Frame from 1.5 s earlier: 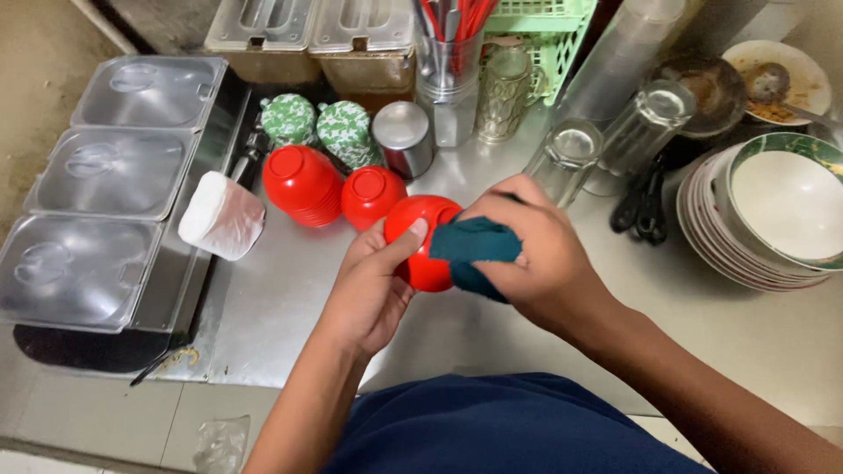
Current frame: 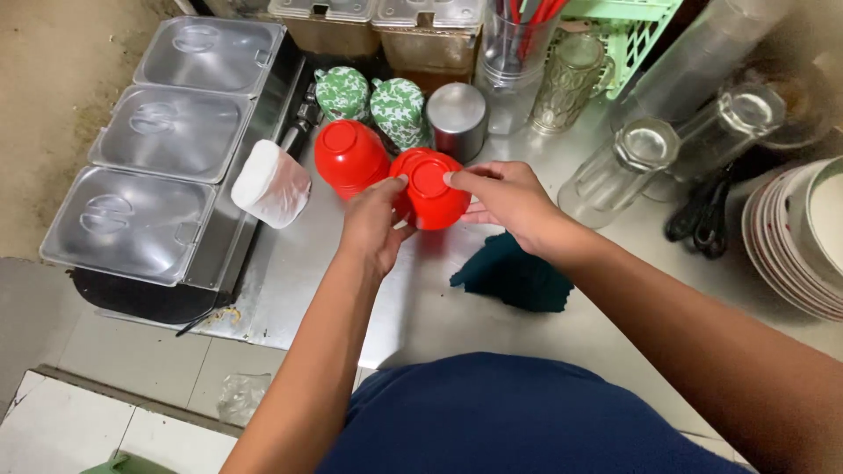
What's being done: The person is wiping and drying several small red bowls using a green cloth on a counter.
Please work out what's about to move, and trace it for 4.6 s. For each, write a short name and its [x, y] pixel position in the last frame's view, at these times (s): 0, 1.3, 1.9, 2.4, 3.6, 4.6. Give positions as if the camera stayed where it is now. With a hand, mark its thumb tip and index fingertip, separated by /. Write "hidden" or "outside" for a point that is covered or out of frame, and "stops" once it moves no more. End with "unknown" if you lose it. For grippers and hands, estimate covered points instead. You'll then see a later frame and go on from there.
small red bowl: [432, 190] [422, 170] stops
dark green cloth: [514, 276] [517, 279] [552, 281] [552, 281] [552, 281] [558, 287]
tall clear drinking glass: [619, 172] [619, 172] [619, 172] [640, 146] [662, 114] [662, 114]
left hand: [400, 180]/[408, 180] [403, 223]/[404, 224] [507, 196]/[514, 198] [648, 129]/[613, 153] [508, 173]/[519, 176] [547, 283]/[536, 252]
right hand: [455, 176]/[453, 181] [499, 288]/[508, 236] [615, 224]/[646, 221] [650, 166]/[651, 170] [561, 238]/[561, 217] [570, 327]/[585, 261]

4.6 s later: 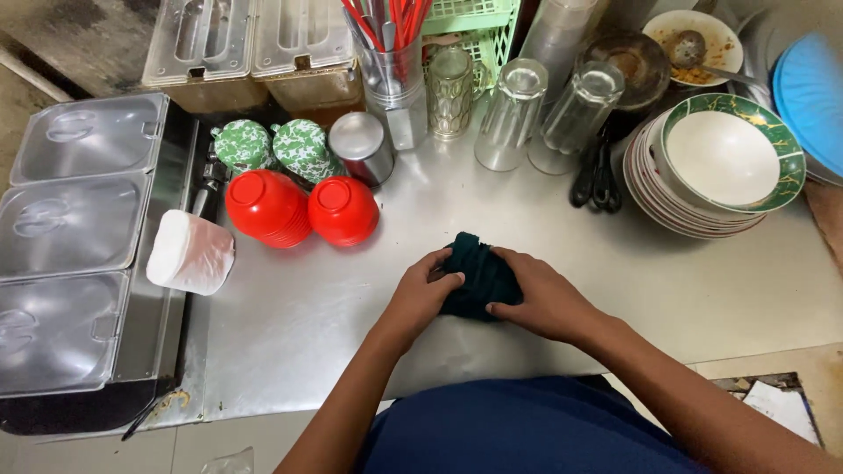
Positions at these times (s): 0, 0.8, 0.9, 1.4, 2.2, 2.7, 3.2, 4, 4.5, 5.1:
dark green cloth: [477, 278] [578, 226] stops
small red bowl: hidden hidden hidden outside outside outside outside outside [834, 168] [771, 174]
green-rimmed white bowl: [727, 154] [727, 154] [727, 154] [727, 154] [727, 154] [727, 154] [727, 154] [727, 154] [727, 154] [765, 130]
left hand: [462, 278]/[451, 251] [695, 223]/[698, 219] [759, 210]/[758, 206] outside outside outside outside outside [798, 170]/[776, 155] [729, 171]/[723, 154]
right hand: [490, 312]/[491, 248] [747, 268]/[721, 256] [827, 259]/[794, 245] outside outside outside outside outside outside/[827, 192] [842, 150]/[796, 180]

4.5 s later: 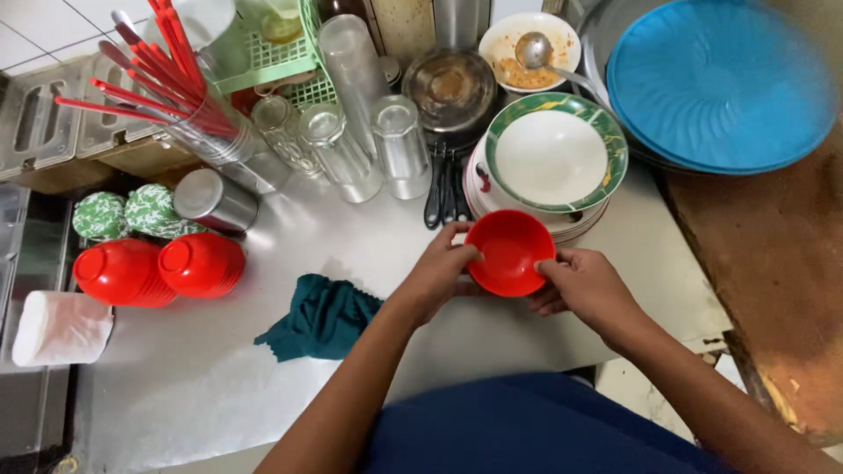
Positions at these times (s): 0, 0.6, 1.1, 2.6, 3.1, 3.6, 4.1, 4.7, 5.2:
small red bowl: [510, 252] [445, 270] [436, 281] [506, 312] [492, 301] [492, 296] [487, 294] [486, 290] [469, 306]
green-rimmed white bowl: [555, 153] [500, 192] [493, 197] [597, 276] [587, 259] [586, 251] [583, 251] [589, 245] [591, 247]
left hand: [479, 258]/[480, 236] [414, 270]/[428, 243] [408, 282]/[419, 250] [475, 308]/[491, 280] [462, 301]/[465, 281] [462, 291]/[471, 281] [459, 288]/[470, 278] [458, 289]/[469, 279] [441, 305]/[453, 296]
right hand: [540, 260]/[530, 267] [508, 235]/[498, 260] [506, 245]/[499, 258] [613, 324]/[601, 331] [603, 304]/[590, 315] [605, 295]/[590, 296] [602, 294]/[588, 296] [601, 284]/[590, 292] [597, 284]/[580, 292]

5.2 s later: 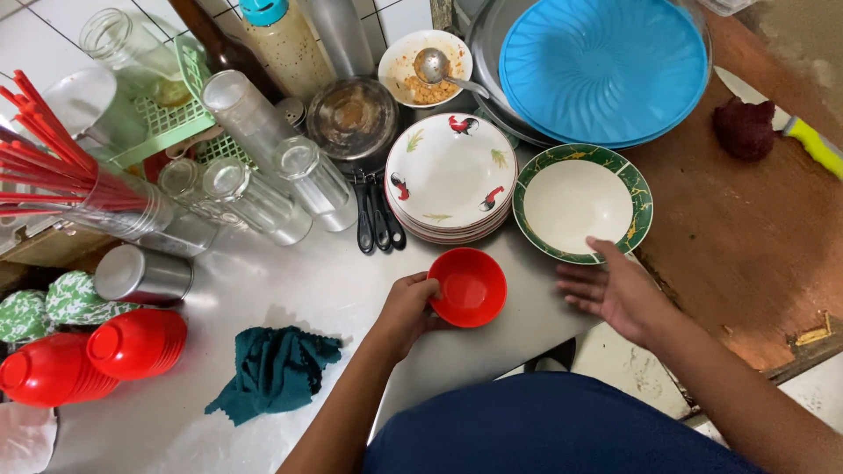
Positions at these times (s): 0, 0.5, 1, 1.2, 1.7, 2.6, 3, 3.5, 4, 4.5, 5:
small red bowl: [466, 286] [465, 289] [468, 281] [464, 285] [443, 281] [350, 325] [310, 346] [314, 331] [310, 331] [304, 293] [256, 302]
small red bowl: hidden hidden hidden hidden hidden hidden hidden [310, 341] [313, 341] [317, 331] [282, 319]
left hand: [438, 290]/[450, 278] [438, 295]/[450, 281] [440, 285]/[449, 269] [438, 291]/[449, 274] [420, 297]/[432, 283] [322, 339]/[329, 326] [281, 365]/[290, 348] [286, 354]/[298, 337] [279, 343]/[293, 326] [296, 342]/[298, 315] [233, 316]/[272, 293]
right hand: [592, 241]/[578, 251] [601, 246]/[596, 242] [601, 248]/[598, 248] [602, 243]/[599, 245] [585, 261]/[578, 265] [376, 320]/[378, 310] [335, 343]/[338, 331] [334, 324]/[342, 306] [321, 312]/[319, 298] [330, 283]/[332, 274] [282, 296]/[283, 290]

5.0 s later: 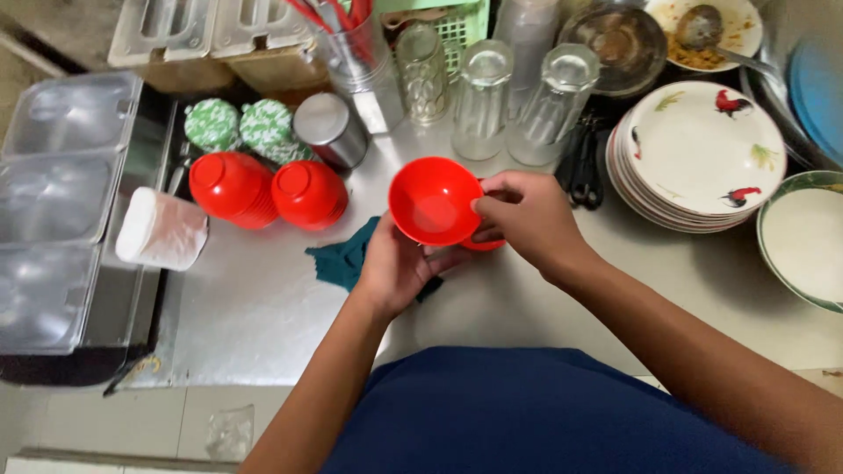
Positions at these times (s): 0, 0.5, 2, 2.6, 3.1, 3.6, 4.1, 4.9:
dark green cloth: [345, 257] [388, 267] [389, 270] [417, 277] [404, 262] [421, 270] [426, 273] [407, 251]
small red bowl: [435, 200] [303, 283] [351, 281] [367, 298] [360, 288] [392, 288] [393, 285] [367, 272]
left hand: [405, 206]/[439, 198] [260, 282]/[307, 261] [316, 257]/[370, 250] [346, 257]/[381, 264] [352, 253]/[386, 263] [373, 252]/[411, 259] [382, 246]/[412, 254] [335, 239]/[387, 230]
right hand: [478, 202]/[472, 198] [357, 275]/[331, 240] [366, 328]/[351, 310] [378, 283]/[369, 273] [381, 320]/[368, 318] [401, 281]/[390, 265] [407, 263]/[393, 256] [382, 304]/[367, 265]

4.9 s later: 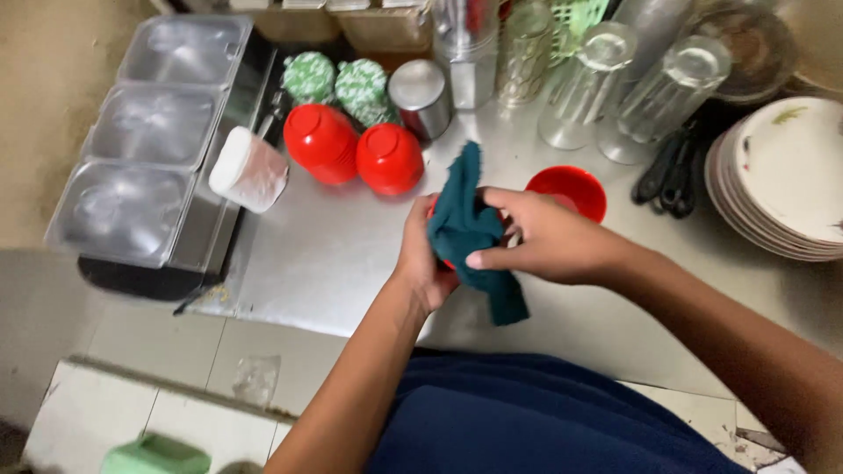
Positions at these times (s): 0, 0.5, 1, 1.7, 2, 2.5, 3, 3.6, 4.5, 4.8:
dark green cloth: [470, 230] [489, 228] [492, 222] [492, 246] [487, 201] [488, 235] [486, 226] [500, 232] [508, 227] [507, 232]
small red bowl: [453, 234] [474, 235] [473, 222] [473, 225] [475, 220] [478, 203] [474, 211] [482, 208] [494, 206] [495, 207]
left hand: [432, 195]/[482, 198] [453, 194]/[501, 203] [457, 176]/[505, 186] [466, 178]/[497, 195] [460, 163]/[493, 184] [464, 163]/[492, 179] [458, 166]/[496, 173] [463, 172]/[503, 176] [482, 168]/[511, 192] [480, 162]/[512, 183]
right hand: [476, 265]/[462, 226] [492, 255]/[490, 200] [484, 236]/[493, 176] [495, 258]/[472, 218] [485, 215]/[481, 207] [484, 223]/[480, 187] [492, 234]/[467, 206] [499, 234]/[479, 192] [509, 201]/[496, 203] [503, 228]/[494, 189]

